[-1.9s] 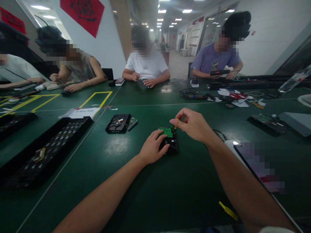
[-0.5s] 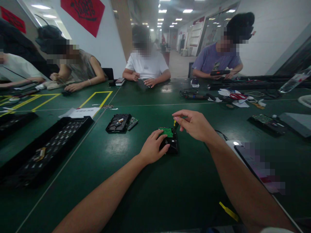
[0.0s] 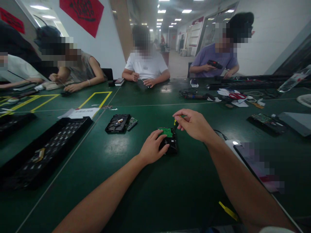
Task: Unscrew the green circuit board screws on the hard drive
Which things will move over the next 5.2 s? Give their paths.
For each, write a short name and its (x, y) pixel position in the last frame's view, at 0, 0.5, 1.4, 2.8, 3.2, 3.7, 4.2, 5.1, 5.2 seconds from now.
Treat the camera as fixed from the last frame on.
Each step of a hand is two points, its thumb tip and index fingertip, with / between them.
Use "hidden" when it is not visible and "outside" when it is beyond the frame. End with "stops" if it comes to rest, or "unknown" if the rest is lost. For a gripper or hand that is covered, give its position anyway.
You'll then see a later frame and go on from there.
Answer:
right hand: (175, 117)/(173, 118) (175, 116)/(174, 117) (175, 119)/(170, 114) (175, 118)/(173, 113) (176, 117)/(175, 113) (176, 117)/(179, 114) (175, 118)/(175, 115) stops

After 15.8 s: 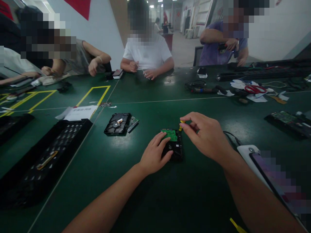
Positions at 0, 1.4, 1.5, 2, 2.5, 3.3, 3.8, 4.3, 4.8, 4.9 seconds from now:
small yellow and black screwdriver: (181, 127) (186, 127) (184, 129) (184, 131) (177, 135) (182, 131) (183, 138) stops
left hand: (171, 152)/(172, 138) (171, 153)/(172, 140) (171, 153)/(172, 140) (171, 153)/(171, 140) (170, 150)/(171, 141) (170, 144)/(172, 137) (175, 158)/(173, 140) (176, 158)/(172, 141) (187, 168)/(174, 141) (187, 166)/(174, 141)
right hand: (184, 125)/(181, 123) (188, 124)/(185, 119) (188, 125)/(185, 122) (188, 127)/(186, 126) (181, 130)/(178, 129) (181, 123)/(182, 125) (184, 129)/(185, 131) stops

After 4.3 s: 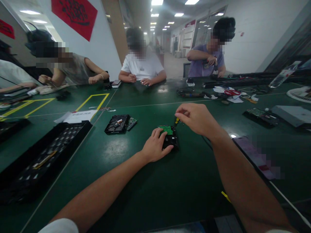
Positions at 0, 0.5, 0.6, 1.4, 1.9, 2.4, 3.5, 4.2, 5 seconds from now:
left hand: (173, 146)/(168, 133) (183, 153)/(170, 133) (182, 151)/(170, 133) (180, 151)/(170, 133) (180, 150)/(169, 133) (181, 152)/(171, 136) (158, 131)/(160, 128) (157, 131)/(161, 129) (156, 131)/(159, 128)

